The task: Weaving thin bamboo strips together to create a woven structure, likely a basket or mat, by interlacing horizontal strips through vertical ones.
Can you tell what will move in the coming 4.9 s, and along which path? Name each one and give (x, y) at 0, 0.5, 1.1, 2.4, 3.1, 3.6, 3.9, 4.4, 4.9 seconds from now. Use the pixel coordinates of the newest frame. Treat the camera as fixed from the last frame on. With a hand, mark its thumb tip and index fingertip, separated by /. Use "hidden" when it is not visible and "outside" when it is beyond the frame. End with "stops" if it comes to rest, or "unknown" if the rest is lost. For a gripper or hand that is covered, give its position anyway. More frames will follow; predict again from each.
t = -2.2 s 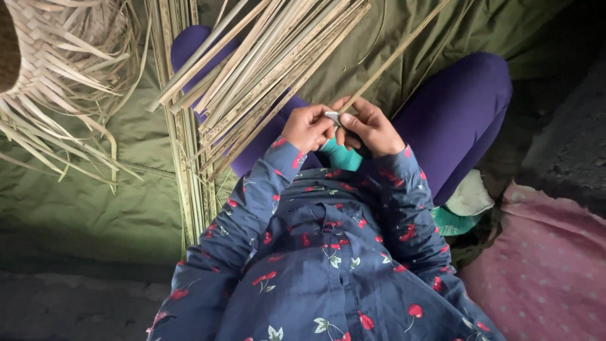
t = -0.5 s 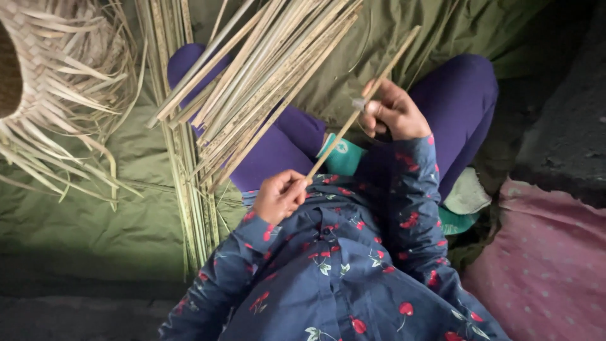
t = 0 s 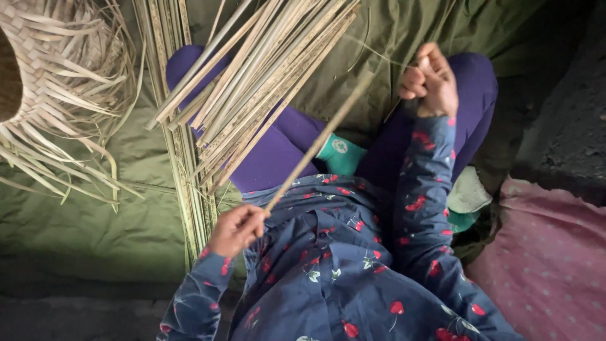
thin bamboo strip: (318, 144) (383, 66) (367, 125) (383, 92) (327, 140) (376, 63) (367, 99) (336, 92) (381, 88)
small black-handled knife: (415, 81) (335, 139) (413, 87) (379, 101) (453, 70) (325, 137) (378, 85) (385, 88) (353, 122)
left hand: (260, 219)/(268, 215) (324, 144)/(327, 146) (296, 198)/(300, 200) (309, 170)/(313, 173) (261, 212)/(266, 210) (315, 147)/(315, 147) (300, 178)/(303, 176) (285, 175)/(286, 167) (317, 165)/(316, 159)
right hand: (426, 58)/(425, 54) (340, 140)/(330, 132) (412, 86)/(412, 75) (385, 103)/(377, 88) (462, 67)/(466, 60) (329, 140)/(323, 132) (382, 86)/(380, 77) (402, 68)/(377, 62) (360, 124)/(351, 109)

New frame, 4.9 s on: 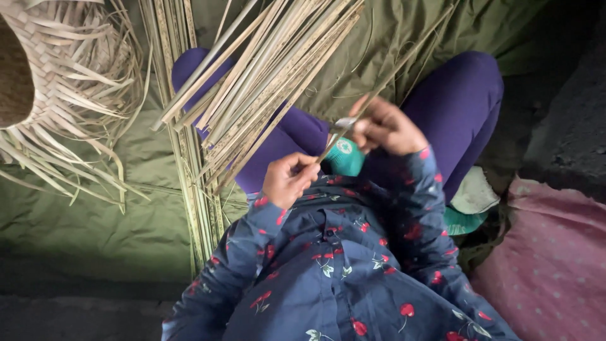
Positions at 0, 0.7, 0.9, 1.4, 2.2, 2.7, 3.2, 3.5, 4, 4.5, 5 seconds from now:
thin bamboo strip: (379, 92) (350, 113) (370, 78) (368, 118) (297, 111) (296, 107) (310, 113) (321, 120) (325, 109) (352, 66) (343, 99)
small black-handled knife: (352, 125) (402, 84) (323, 155) (387, 93) (352, 117) (403, 77) (406, 85) (415, 78) (430, 67) (329, 125) (339, 111)
left hand: (317, 168)/(317, 163) (282, 198)/(288, 190) (315, 164)/(318, 168) (303, 194)/(306, 190) (318, 113)/(315, 107) (269, 116)/(290, 101) (249, 143)/(278, 121) (191, 152)/(231, 142) (315, 173)/(313, 149) (310, 137)/(312, 140) (300, 158)/(305, 166)
right hand: (359, 127)/(350, 113) (412, 100)/(402, 66) (331, 158)/(321, 148) (390, 95)/(387, 88) (350, 136)/(344, 108) (421, 68)/(406, 63) (439, 59)/(420, 56) (445, 63)/(435, 59) (444, 60)/(440, 48) (333, 133)/(328, 119) (342, 113)/(340, 100)

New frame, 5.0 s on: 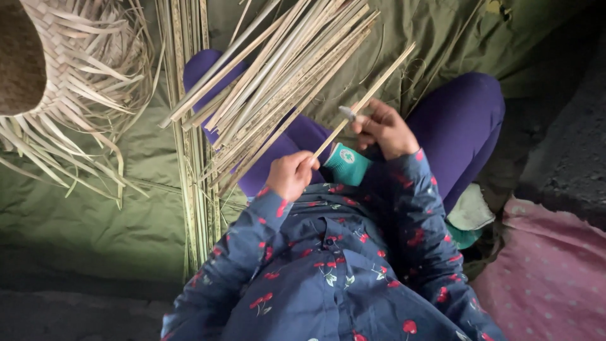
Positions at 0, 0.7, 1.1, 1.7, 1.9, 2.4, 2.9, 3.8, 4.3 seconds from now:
thin bamboo strip: (360, 105) (358, 74) (378, 88) (344, 108) (377, 90) (381, 114) (354, 135) (390, 104) (352, 91)
small black-handled knife: (354, 117) (327, 141) (341, 140) (402, 105) (329, 154) (386, 112) (432, 81) (399, 93) (440, 75)
left hand: (311, 161)/(316, 169) (312, 153)/(314, 146) (323, 160)/(326, 151) (293, 181)/(295, 167) (322, 161)/(322, 156) (319, 182)/(323, 168) (290, 207)/(296, 189) (326, 173)/(334, 161) (299, 162)/(310, 157)
right hand: (357, 119)/(356, 107) (335, 148)/(327, 123) (347, 142)/(341, 123) (401, 100)/(399, 77) (337, 160)/(326, 138) (390, 114)/(389, 93) (439, 83)/(434, 65) (404, 98)/(402, 86) (440, 75)/(438, 53)

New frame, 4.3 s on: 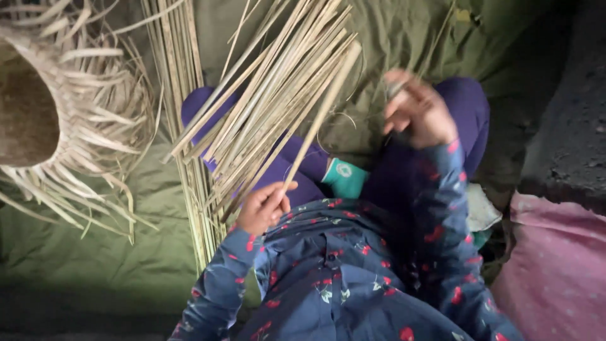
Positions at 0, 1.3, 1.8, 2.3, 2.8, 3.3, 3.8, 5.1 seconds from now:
thin bamboo strip: (320, 118) (334, 146) (329, 149) (302, 119) (277, 100) (312, 135) (324, 153) (287, 165)
small black-handled knife: (396, 93) (395, 105) (389, 103) (365, 152) (387, 153) (372, 140) (378, 130) (344, 141)
left hand: (281, 192)/(292, 185) (280, 208)/(286, 200) (286, 203)/(287, 194) (274, 191)/(276, 184) (251, 183)/(260, 180) (268, 200)/(267, 201) (267, 202)/(264, 188) (317, 130)/(316, 126)
right hand: (396, 94)/(391, 74) (383, 101)/(382, 99) (371, 101)/(377, 96) (353, 154)/(352, 156) (386, 134)/(387, 137) (362, 110)/(364, 110) (392, 91)/(379, 98) (335, 136)/(346, 119)

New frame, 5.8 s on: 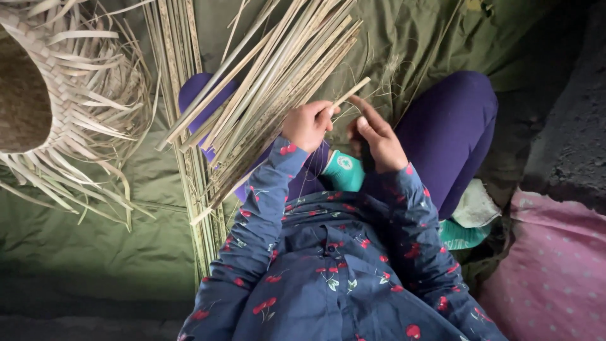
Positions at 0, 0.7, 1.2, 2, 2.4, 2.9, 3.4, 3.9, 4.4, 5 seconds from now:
thin bamboo strip: (280, 152) (290, 161) (288, 165) (304, 163) (284, 167) (285, 166) (304, 165) (310, 170) (324, 154) (325, 166)
small black-handled knife: (362, 137) (358, 136) (364, 136) (360, 142) (359, 141) (372, 134) (375, 124) (382, 113) (365, 144) (361, 155)
left hand: (331, 112)/(335, 112) (346, 124)/(348, 126) (351, 129)/(349, 133) (348, 141)/(346, 137) (348, 132)/(345, 138) (338, 130)/(337, 127) (350, 130)/(350, 130) (341, 134)/(341, 139) (345, 141)/(345, 144) (343, 159)/(346, 161)
right hand: (360, 120)/(353, 98) (360, 131)/(356, 109) (365, 135)/(360, 116) (366, 145)/(353, 126) (362, 141)/(354, 121) (367, 102)/(362, 122) (376, 94)/(360, 109) (361, 108)/(372, 91) (350, 134)/(351, 147) (342, 151)/(338, 152)

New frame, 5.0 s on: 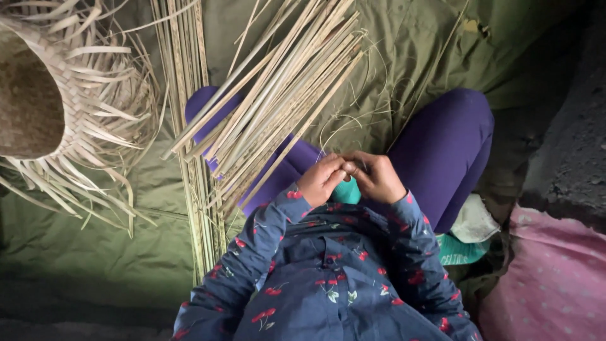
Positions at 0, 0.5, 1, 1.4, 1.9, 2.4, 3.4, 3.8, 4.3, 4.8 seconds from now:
thin bamboo strip: (328, 178) (328, 178) (331, 176) (337, 177) (362, 199) (332, 160) (324, 163) (314, 113) (311, 101) (386, 61)
small black-handled knife: (364, 168) (366, 165) (364, 162) (373, 167) (393, 138) (396, 127) (379, 132) (363, 147) (378, 188) (414, 125)
left hand: (346, 171)/(349, 174) (345, 174)/(344, 178) (352, 167)/(353, 176) (361, 174)/(361, 185) (354, 206)/(348, 212) (346, 142)/(350, 151) (341, 149)/(336, 145) (310, 152)/(320, 152) (322, 126)/(322, 115) (286, 131)/(286, 144)
right hand: (345, 164)/(341, 165) (350, 161)/(342, 169) (352, 168)/(347, 156) (357, 158)/(352, 141) (398, 115)/(393, 130) (374, 116)/(364, 127) (354, 129)/(353, 129) (338, 148)/(337, 150) (352, 191)/(350, 192) (393, 120)/(394, 110)

